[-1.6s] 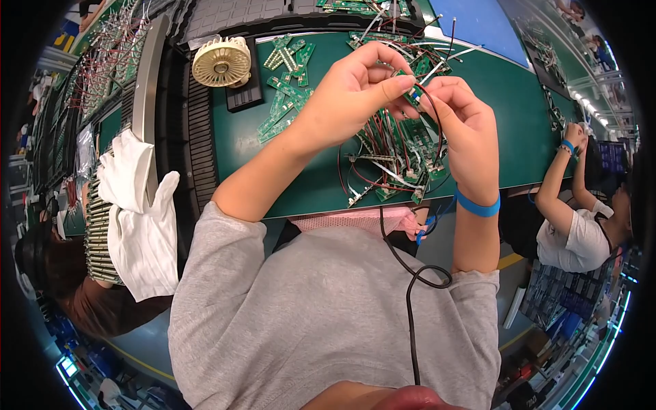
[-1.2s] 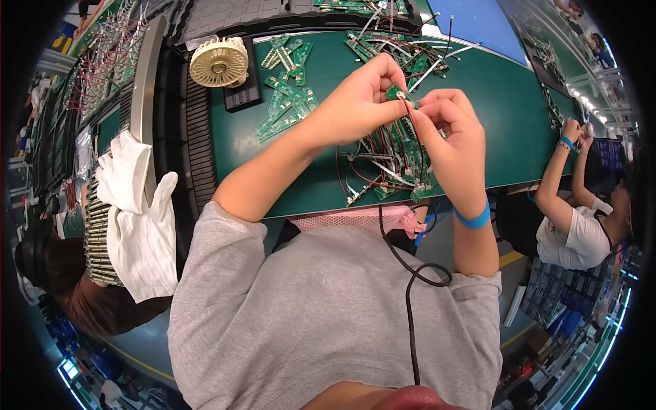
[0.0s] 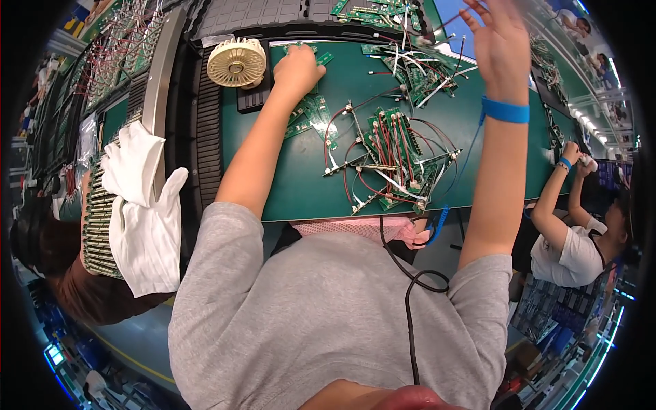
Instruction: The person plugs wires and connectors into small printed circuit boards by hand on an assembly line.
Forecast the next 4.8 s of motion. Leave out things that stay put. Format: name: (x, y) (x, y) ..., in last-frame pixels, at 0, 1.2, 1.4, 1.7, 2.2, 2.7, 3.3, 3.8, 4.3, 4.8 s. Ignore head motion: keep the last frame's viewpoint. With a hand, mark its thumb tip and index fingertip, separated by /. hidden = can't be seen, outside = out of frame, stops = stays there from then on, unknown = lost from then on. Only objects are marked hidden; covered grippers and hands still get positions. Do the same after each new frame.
narrow green circuit board: (314, 65) (399, 70) (400, 75) (407, 97) (402, 99) (409, 110) (398, 132) (403, 150) (421, 101) (421, 82)
green circuit board with red wire and ribbon cable: hidden (429, 116) (427, 122) (431, 129) (425, 138) (425, 145) (426, 175) (431, 195) (431, 160) (429, 139)
left hand: (322, 65)/(308, 56) (410, 76)/(419, 65) (414, 91)/(423, 76) (419, 100)/(434, 78) (421, 108)/(433, 84) (428, 126)/(439, 95) (409, 139)/(425, 113) (410, 143)/(413, 123) (415, 122)/(412, 98) (418, 109)/(407, 85)
right hand: (521, 5)/outside (447, 92)/(432, 97) (454, 92)/(438, 97) (460, 93)/(445, 105) (458, 95)/(446, 110) (460, 96)/(448, 112) (426, 122)/(424, 138) (442, 125)/(436, 124) (459, 123)/(439, 106) (460, 123)/(449, 106)

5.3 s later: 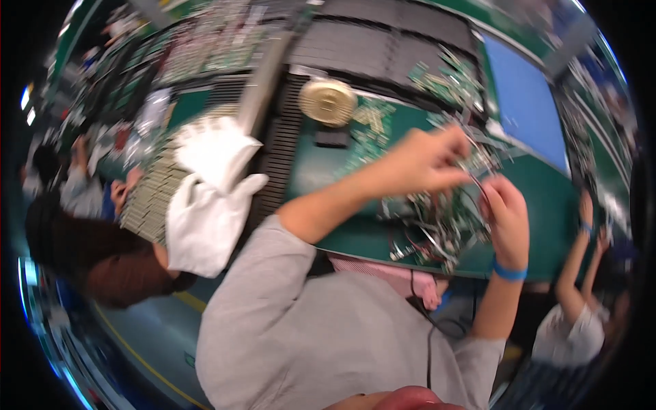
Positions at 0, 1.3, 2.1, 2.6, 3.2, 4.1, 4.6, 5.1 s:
narrow green circuit board: (469, 162) (463, 172) (463, 176) (444, 197) (444, 207) hidden hidden hidden
green circuit board with red wire and ribbon cable: (461, 210) (466, 242) (463, 241) (451, 247) (461, 245) stops
narrow green circuit board: hidden hidden hidden hidden hidden (406, 122) (420, 126) (441, 140)
green circuit board with red wire and ribbon cable: hidden hidden hidden hidden (474, 147) (493, 146) (498, 150) (472, 197)
right hand: (487, 187)/(482, 194) (488, 190)/(478, 193) (483, 192)/(475, 195) (483, 196)/(482, 201) (505, 110)/(501, 111) (541, 124)/(533, 119) (547, 139)/(541, 131) (539, 145)/(531, 140)

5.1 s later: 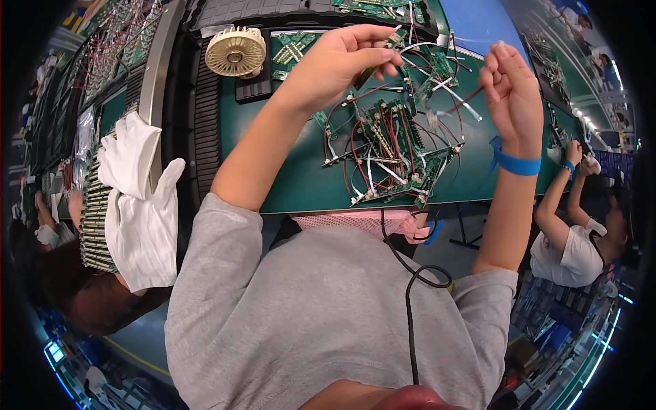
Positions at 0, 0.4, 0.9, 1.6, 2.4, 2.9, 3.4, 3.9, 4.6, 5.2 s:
narrow green circuit board: (377, 57) (407, 62) (425, 80) (418, 104) (421, 119) (417, 131) (426, 127) (424, 122) (415, 109) (424, 117)
green circuit board with red wire and ribbon cable: (433, 118) (436, 144) (434, 130) (440, 160) (439, 156) (441, 170) (436, 163) (431, 160) (428, 166) (427, 185)
left hand: (385, 53)/(396, 33) (408, 75)/(420, 36) (407, 92)/(433, 55) (411, 116)/(438, 86) (423, 134)/(427, 112) (425, 139)/(418, 115) (428, 148)/(432, 118) (430, 136)/(428, 108) (417, 93)/(403, 77) (424, 98)/(414, 90)
right hand: (506, 50)/(494, 45) (438, 84)/(424, 72) (433, 91)/(430, 94) (430, 110)/(429, 113) (443, 130)/(446, 129) (448, 134)/(451, 133) (447, 124)/(439, 129) (457, 106)/(450, 95) (450, 125)/(442, 130) (447, 127)/(439, 133)

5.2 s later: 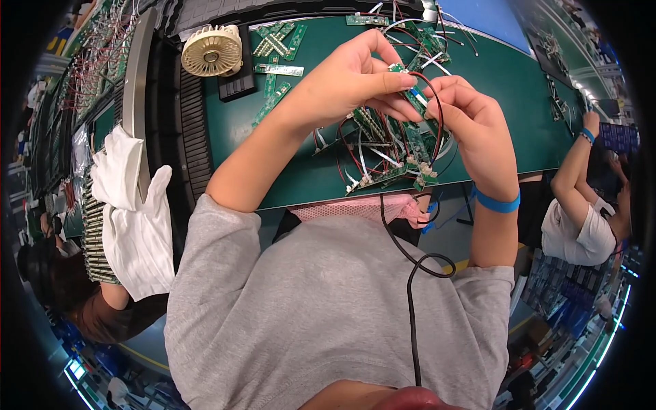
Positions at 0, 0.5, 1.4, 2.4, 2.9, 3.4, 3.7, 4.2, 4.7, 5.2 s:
narrow green circuit board: (415, 95) (415, 96) (406, 101) (403, 117) hidden hidden hidden hidden hidden hidden
green circuit board with red wire and ribbon cable: (421, 168) (429, 166) (423, 166) (400, 168) (400, 168) (400, 168) (400, 168) hidden hidden hidden
narrow green circuit board: (280, 70) (280, 70) (280, 70) (284, 69) (298, 34) (359, 25) (371, 39) (412, 55) (421, 67) (418, 84)
green circuit board with red wire and ribbon cable: hidden hidden hidden (442, 48) (465, 73) (413, 69) (409, 80) (419, 117) (440, 125) (433, 126)
left hand: (408, 74)/(397, 67) (407, 75)/(396, 67) (407, 93)/(396, 71) (292, 70)/(293, 60) (312, 39)/(313, 29) (370, 26)/(382, 16) (379, 46)/(401, 28) (405, 78)/(425, 57) (402, 87)/(408, 27) (403, 120)/(416, 92)
right hand: (437, 104)/(430, 111) (440, 105)/(431, 112) (426, 113)/(423, 117) (486, 10)/(477, 5) (510, 18)/(493, 9) (430, 61)/(419, 64) (443, 55)/(430, 59) (446, 58)/(434, 74) (450, 57)/(444, 74) (417, 101)/(424, 108)

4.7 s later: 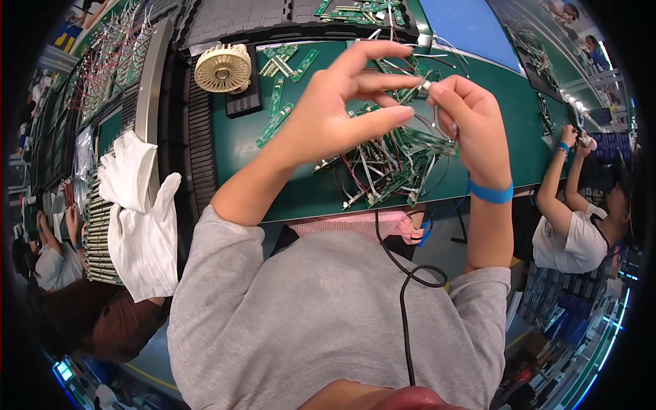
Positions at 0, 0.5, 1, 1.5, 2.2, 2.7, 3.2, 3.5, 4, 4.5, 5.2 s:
narrow green circuit board: (412, 92) (410, 106) (408, 116) (406, 110) (413, 113) (422, 108) (428, 115) (417, 112) (413, 112) (419, 119) (414, 118)
green circuit board with red wire and ribbon cable: (430, 142) (422, 144) (415, 145) (424, 159) (437, 169) (429, 174) (419, 184) (416, 187) hidden hidden hidden
left hand: (397, 108)/(403, 55) (398, 139)/(409, 113) (401, 125)/(405, 103) (400, 99)/(399, 86) (402, 94)/(405, 86) (405, 93)/(407, 89) (391, 113)/(391, 88) (394, 110)/(385, 90) (388, 107)/(384, 91) (379, 102)/(381, 87) (374, 103)/(371, 85)
right hand: (440, 81)/(435, 97) (410, 122)/(417, 128) (450, 106)/(432, 89) (433, 109)/(425, 112) (429, 118)/(421, 127) (429, 120)/(424, 131) (410, 124)/(406, 137) (401, 126)/(400, 131) (401, 125)/(403, 130) (398, 125)/(401, 128) (391, 122)/(399, 126)

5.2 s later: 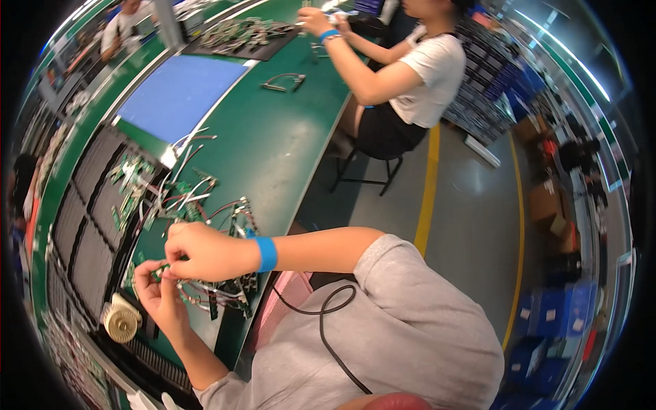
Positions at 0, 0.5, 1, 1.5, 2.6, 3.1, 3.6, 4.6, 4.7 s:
narrow green circuit board: (166, 271) (167, 273) (149, 270) (157, 263) hidden hidden hidden hidden hidden
green circuit board with red wire and ribbon cable: hidden hidden (231, 281) (241, 270) (236, 282) stops
narrow green circuit board: hidden hidden hidden hidden (145, 266) (141, 260) (135, 251) (127, 264) (132, 266)
green circuit board with red wire and ribbon cable: hidden hidden hidden hidden (183, 217) (183, 217) (182, 214) (177, 201) (182, 202)
left hand: (165, 271)/(156, 264) (167, 269)/(158, 268) (140, 274)/(130, 276) (155, 262)/(144, 265) (153, 264)/(140, 266) (148, 264)/(143, 267) (137, 250)/(139, 233) (130, 259)/(135, 241) (134, 259)/(139, 240)
right hand: (174, 275)/(184, 266) (174, 274)/(180, 268) (181, 279)/(180, 277) (188, 277)/(189, 272) (205, 223)/(204, 216) (206, 199)/(187, 190) (182, 189)/(175, 186) (189, 141)/(179, 142) (180, 128)/(169, 127)

